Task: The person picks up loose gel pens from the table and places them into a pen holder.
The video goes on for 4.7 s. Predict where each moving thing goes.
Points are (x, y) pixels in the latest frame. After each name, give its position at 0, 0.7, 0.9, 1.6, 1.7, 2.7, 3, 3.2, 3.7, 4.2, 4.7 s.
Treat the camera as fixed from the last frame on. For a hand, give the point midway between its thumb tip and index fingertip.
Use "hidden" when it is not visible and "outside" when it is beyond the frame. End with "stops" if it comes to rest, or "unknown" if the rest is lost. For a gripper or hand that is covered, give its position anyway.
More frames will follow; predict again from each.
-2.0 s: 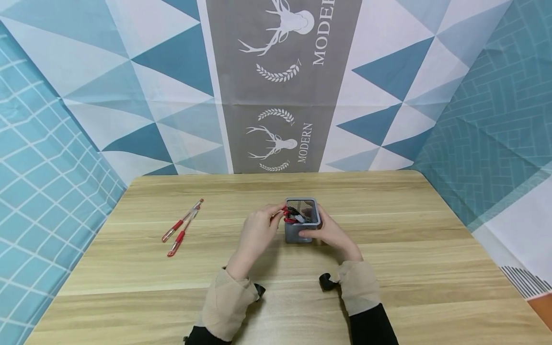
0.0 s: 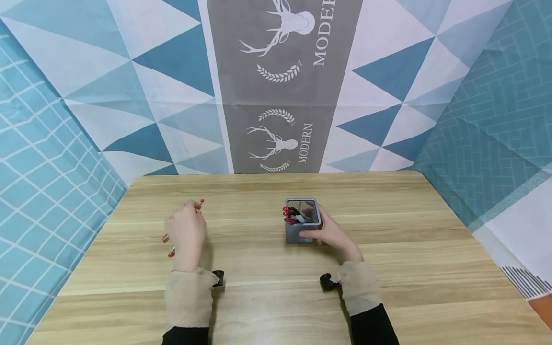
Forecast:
red gel pen: (185, 231) (185, 231) (185, 231) (184, 233) (184, 233) (182, 214) (180, 212) (182, 207) (206, 195) (241, 192) (272, 198)
left hand: (190, 211) (170, 237) (171, 241) (167, 255) (166, 257) (154, 216) (153, 206) (155, 198) (186, 188) (222, 188) (250, 192)

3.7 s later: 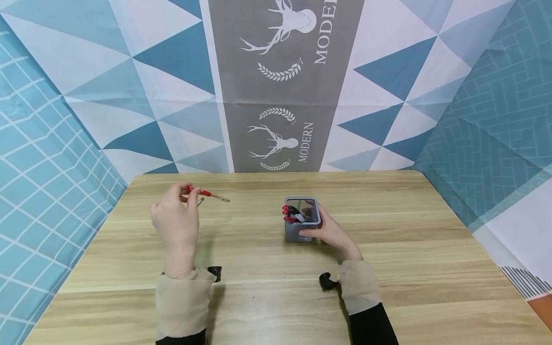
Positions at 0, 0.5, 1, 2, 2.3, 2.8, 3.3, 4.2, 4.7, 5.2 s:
red gel pen: (207, 194) (241, 191) (273, 198) (289, 208) (291, 209) (293, 210) (293, 210) hidden hidden hidden
left hand: (186, 186) (222, 187) (250, 191) (275, 200) (278, 202) (282, 205) (280, 204) (233, 198) (202, 200) (182, 214)

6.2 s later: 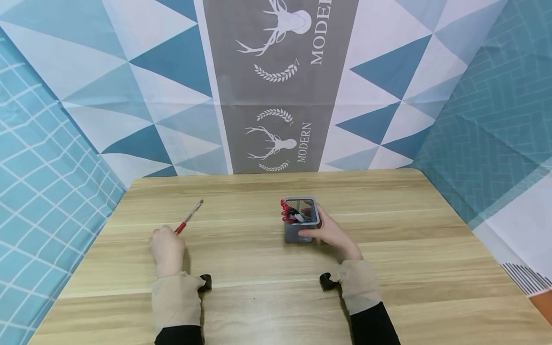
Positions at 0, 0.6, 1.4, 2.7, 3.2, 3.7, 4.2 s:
red gel pen: (185, 222) (182, 219) (180, 200) (271, 201) (288, 202) (289, 196) (299, 204)
left hand: (163, 243) (161, 233) (161, 201) (248, 194) (268, 190) (273, 181) (287, 192)

